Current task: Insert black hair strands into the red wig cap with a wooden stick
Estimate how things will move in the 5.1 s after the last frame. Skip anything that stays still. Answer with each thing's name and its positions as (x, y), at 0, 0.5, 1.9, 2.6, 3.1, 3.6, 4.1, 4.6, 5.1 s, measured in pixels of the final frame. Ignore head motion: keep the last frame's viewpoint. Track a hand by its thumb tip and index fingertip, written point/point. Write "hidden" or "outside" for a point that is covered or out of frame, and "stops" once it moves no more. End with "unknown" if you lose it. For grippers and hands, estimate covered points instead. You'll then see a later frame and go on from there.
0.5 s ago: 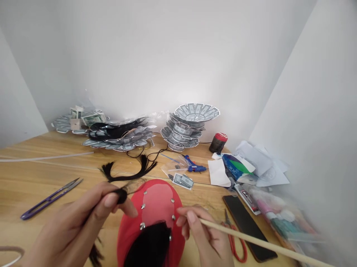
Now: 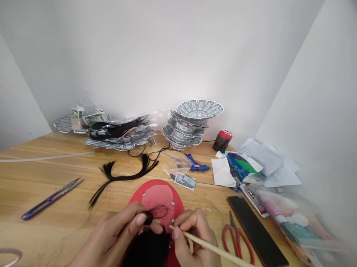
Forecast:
thin wooden stick: (211, 247) (203, 246) (215, 248) (221, 216) (218, 212) (214, 208) (217, 209) (213, 206) (213, 205)
bundle of black hair strands: (146, 219) (145, 214) (146, 213) (160, 227) (158, 232) (163, 237) (160, 233) (164, 232) (165, 236)
left hand: (148, 216)/(153, 229) (144, 212)/(151, 227) (147, 210)/(155, 226) (164, 217)/(154, 238) (157, 219)/(153, 234) (154, 232)/(149, 255) (157, 217)/(149, 234) (156, 221)/(145, 239) (159, 224)/(149, 242)
right hand: (177, 221)/(180, 233) (176, 221)/(178, 235) (176, 221)/(177, 235) (178, 209)/(180, 224) (180, 208)/(180, 222) (182, 207)/(179, 219) (183, 207)/(181, 219) (184, 205)/(181, 217) (185, 204)/(181, 214)

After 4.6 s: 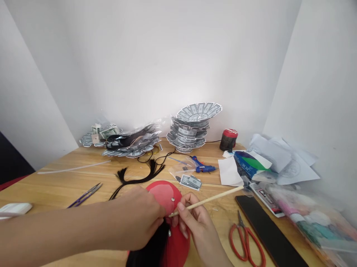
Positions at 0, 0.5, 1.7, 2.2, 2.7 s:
left hand: (157, 214)/(149, 230) (160, 217)/(152, 232) (158, 211)/(152, 225) (147, 233)/(155, 230) unknown

